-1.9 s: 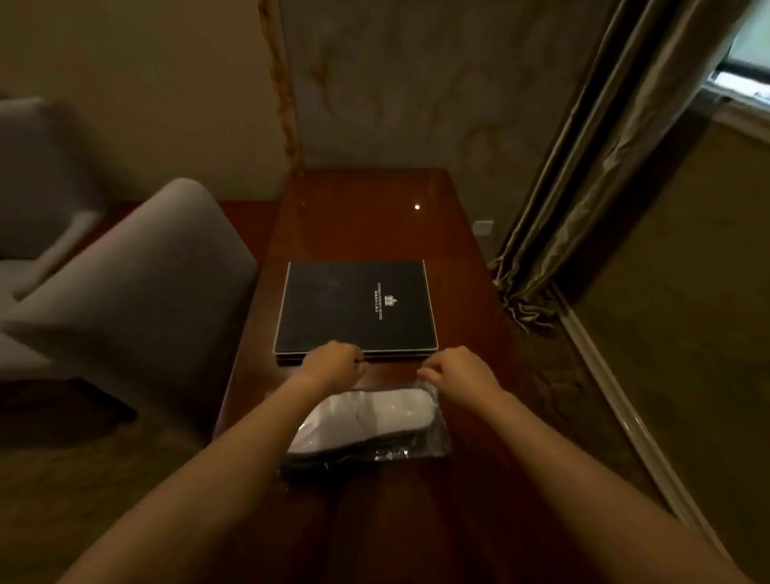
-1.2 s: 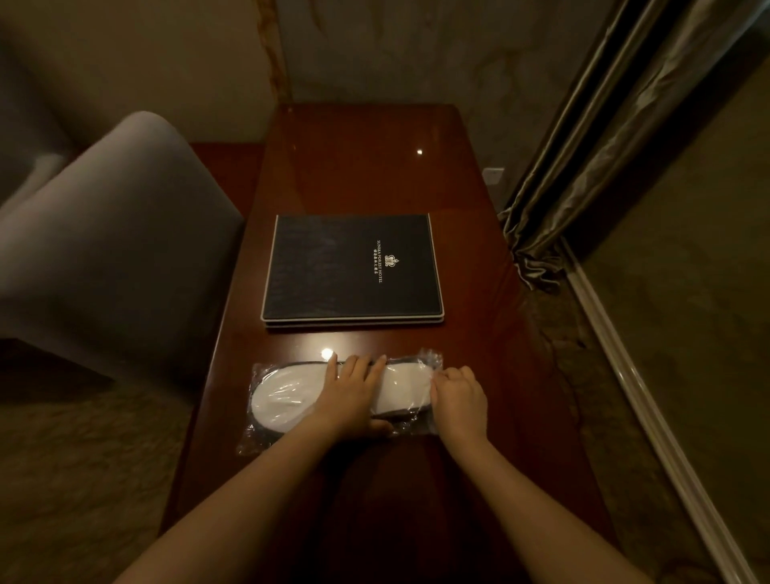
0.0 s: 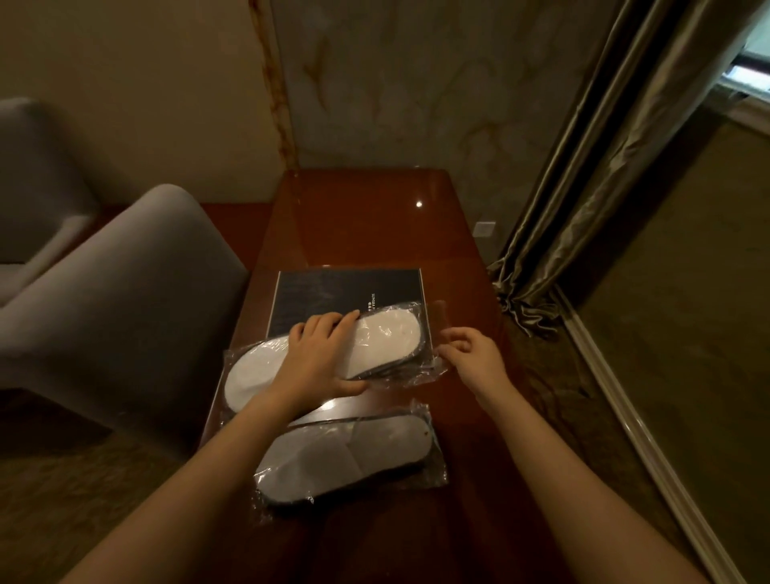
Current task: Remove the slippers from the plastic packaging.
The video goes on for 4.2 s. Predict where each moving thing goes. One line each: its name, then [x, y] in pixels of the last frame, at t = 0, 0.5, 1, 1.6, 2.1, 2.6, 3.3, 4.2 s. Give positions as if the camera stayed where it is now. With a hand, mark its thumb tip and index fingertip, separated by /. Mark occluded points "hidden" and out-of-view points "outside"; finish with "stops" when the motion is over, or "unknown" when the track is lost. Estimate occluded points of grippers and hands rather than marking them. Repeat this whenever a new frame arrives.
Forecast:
white slipper with grey trim: [325, 358] [331, 354] [368, 363] [431, 305] [466, 265] [415, 304] [395, 325] [384, 326]
white slipper with grey trim: hidden hidden hidden hidden hidden hidden [408, 321] [413, 336]
stacked pair of white slippers: [344, 458] [344, 458] [344, 458] [344, 458] [344, 458] [344, 458] [344, 458] [327, 449]
clear plastic slipper bag: [334, 359] [333, 355] [339, 366] [351, 322] [353, 326] [380, 323] [338, 338] [338, 338]
clear plastic slipper bag: [351, 460] [351, 460] [351, 460] [351, 460] [351, 460] [351, 460] [351, 460] [327, 450]
left hand: [372, 381]/[356, 308] [376, 383]/[364, 308] [359, 391]/[355, 313] [358, 360]/[342, 289] [373, 343]/[350, 300] [382, 343]/[355, 302] [400, 481]/[382, 397] [404, 464]/[380, 381]
right hand: [440, 345]/[441, 332] [415, 324]/[416, 319] [428, 331]/[428, 324] [468, 284]/[473, 282] [513, 273]/[520, 273] [440, 340]/[441, 340] [425, 359]/[447, 355] [423, 429]/[423, 432]

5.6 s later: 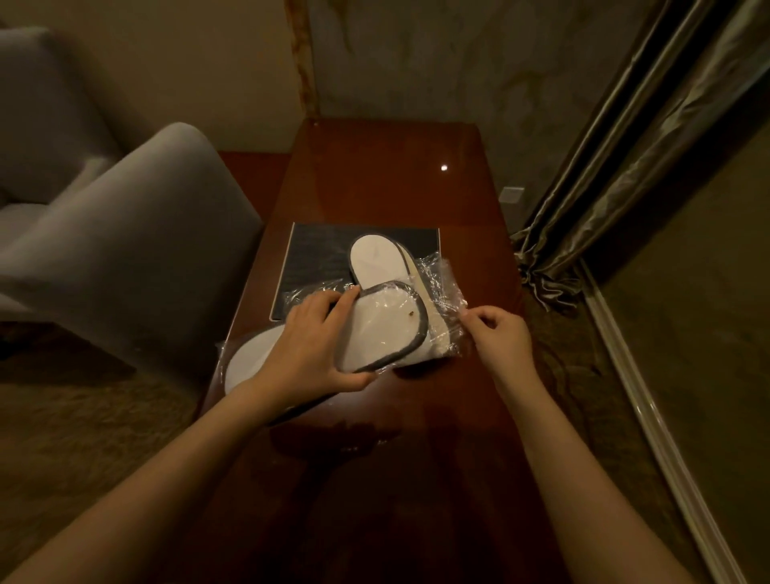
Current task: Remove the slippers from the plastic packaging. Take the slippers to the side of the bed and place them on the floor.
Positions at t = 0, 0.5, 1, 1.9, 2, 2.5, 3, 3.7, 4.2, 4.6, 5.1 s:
white slipper with grey trim: [380, 264] [380, 264] [380, 264] [380, 264] [380, 264] [380, 264] [428, 244] [477, 231] [266, 297] outside hidden
white slipper with grey trim: [421, 289] [421, 289] [421, 289] [421, 289] [421, 289] [421, 289] [421, 316] [436, 306] [277, 311] outside outside
stacked pair of white slippers: [327, 347] [335, 335] [385, 346] [453, 305] [466, 282] [464, 262] [428, 274] [442, 256] [362, 247] [119, 334] outside
clear plastic slipper bag: [340, 344] [331, 338] [339, 350] [307, 371] [306, 379] [301, 389] stops
left hand: [377, 376]/[357, 285] [373, 372]/[359, 276] [357, 386]/[353, 289] [339, 373]/[330, 312] [338, 385]/[326, 320] [363, 296]/[347, 291] [397, 304]/[374, 304] [399, 283]/[393, 282] [251, 295]/[238, 289] outside outside
right hand: [462, 308]/[454, 316] [403, 294]/[401, 295] [425, 315]/[424, 308] [494, 300]/[497, 296] [507, 288]/[508, 286] [488, 280]/[486, 280] [453, 287]/[448, 288] [472, 273]/[466, 272] [396, 267]/[391, 263] [153, 357]/[138, 354] outside

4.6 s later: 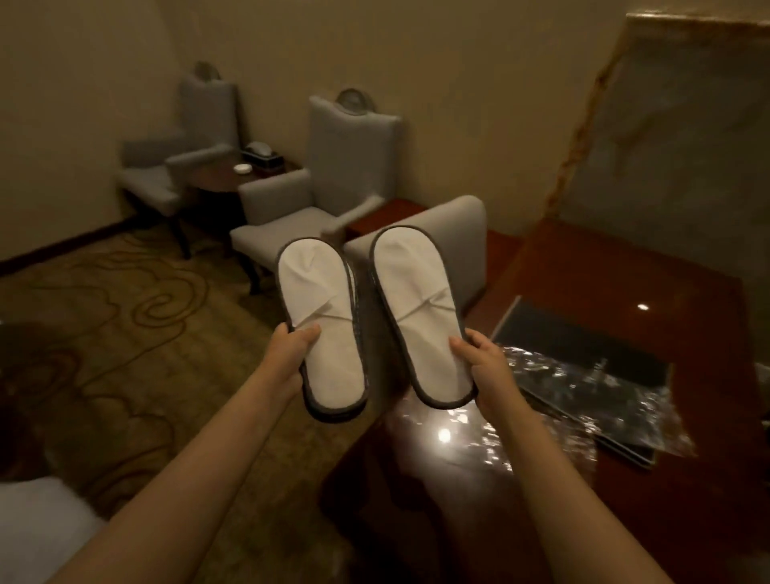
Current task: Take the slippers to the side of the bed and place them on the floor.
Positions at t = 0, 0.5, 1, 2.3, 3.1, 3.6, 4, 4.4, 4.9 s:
white slipper with grey trim: [321, 325] [1, 368] outside outside [20, 328] [99, 390] [106, 416] [106, 414] [51, 365]
white slipper with grey trim: [330, 337] [27, 379] [4, 332] hidden hidden hidden hidden hidden hidden
stacked pair of white slippers: [423, 315] [182, 339] [127, 309] outside [34, 341] [102, 398] [80, 429] [81, 425] [29, 368]
left hand: [319, 326]/[307, 322] [87, 376]/[76, 380] [31, 350]/[14, 364] outside [48, 356]/[43, 372] [121, 412]/[118, 427] [117, 430]/[113, 444] [117, 429]/[115, 444] [75, 391]/[60, 403]
right hand: [449, 341]/[443, 335] [197, 349]/[198, 347] [139, 307]/[146, 308] [11, 263]/[13, 267] [43, 323]/[45, 331] [106, 382]/[106, 386] [90, 413]/[93, 414] [90, 408]/[84, 410] [56, 380]/[32, 393]

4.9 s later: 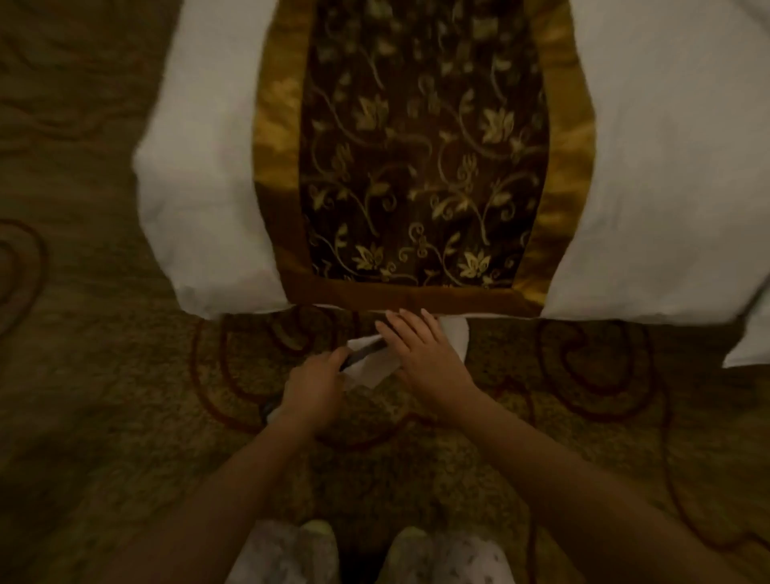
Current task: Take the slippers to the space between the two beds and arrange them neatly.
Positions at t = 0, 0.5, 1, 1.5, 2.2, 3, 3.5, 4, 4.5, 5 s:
white slipper with grey trim: [357, 361] outside hidden outside outside outside outside outside outside outside
left hand: [350, 371]/[351, 343] outside outside outside outside outside outside outside outside outside
right hand: [395, 358]/[380, 318] [41, 156]/[56, 145] outside outside outside outside outside outside outside outside

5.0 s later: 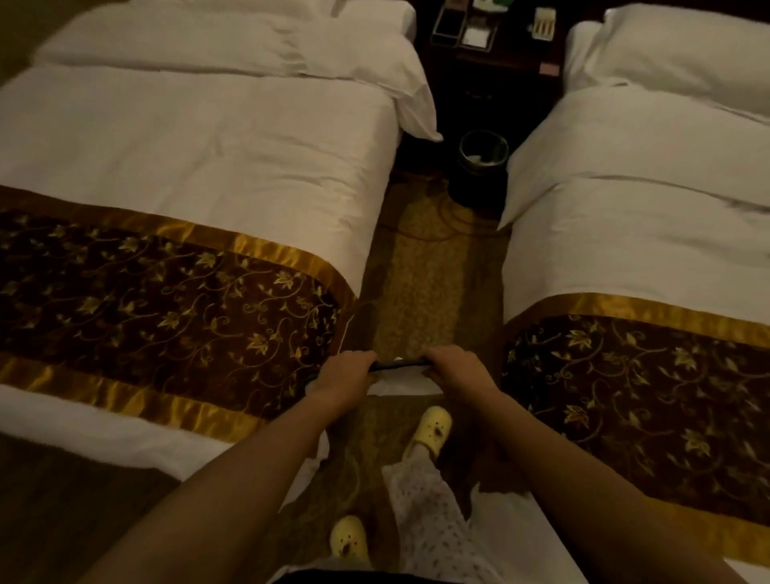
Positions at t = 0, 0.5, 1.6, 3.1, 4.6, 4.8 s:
white slipper with grey trim: [387, 377] [459, 286] [452, 312] [459, 288] stops
white slipper with grey trim: hidden hidden [444, 313] [443, 309] [445, 330] [445, 330]
left hand: [377, 369]/[376, 368] [447, 294]/[443, 298] [448, 312]/[448, 313] [443, 311]/[439, 310] [434, 287]/[433, 275] [435, 291]/[433, 280]
right hand: [424, 367]/[420, 360] [479, 295]/[473, 294] [453, 309]/[463, 314] [455, 328]/[459, 308] [479, 302]/[487, 298] [478, 302]/[486, 298]

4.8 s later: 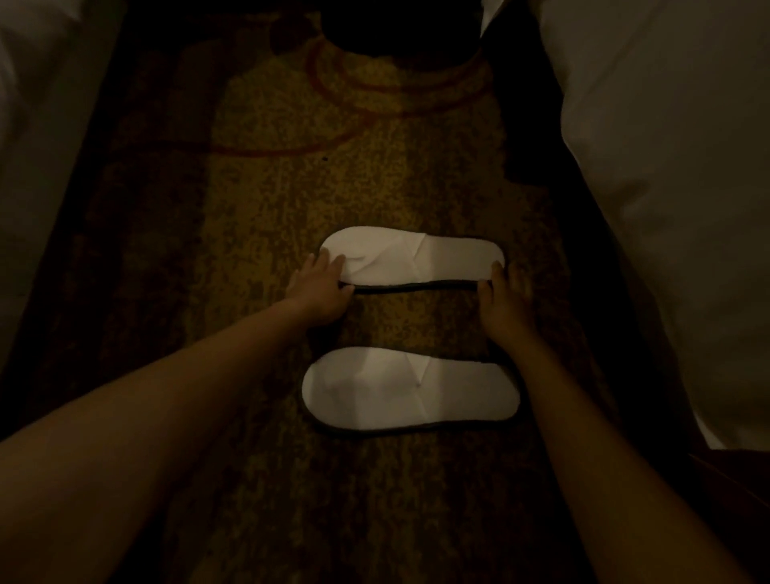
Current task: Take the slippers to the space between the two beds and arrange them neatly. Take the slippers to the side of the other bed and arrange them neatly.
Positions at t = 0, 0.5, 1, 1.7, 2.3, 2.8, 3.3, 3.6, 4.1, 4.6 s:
white slipper with grey trim: [410, 390] [415, 388] [411, 390] [480, 397] [480, 397] hidden hidden hidden hidden hidden
left hand: [350, 283]/[337, 251] [350, 377]/[314, 344] [354, 380]/[317, 346] unknown
right hand: [483, 281]/[498, 260] [500, 372]/[507, 348] [503, 371]/[506, 348] unknown

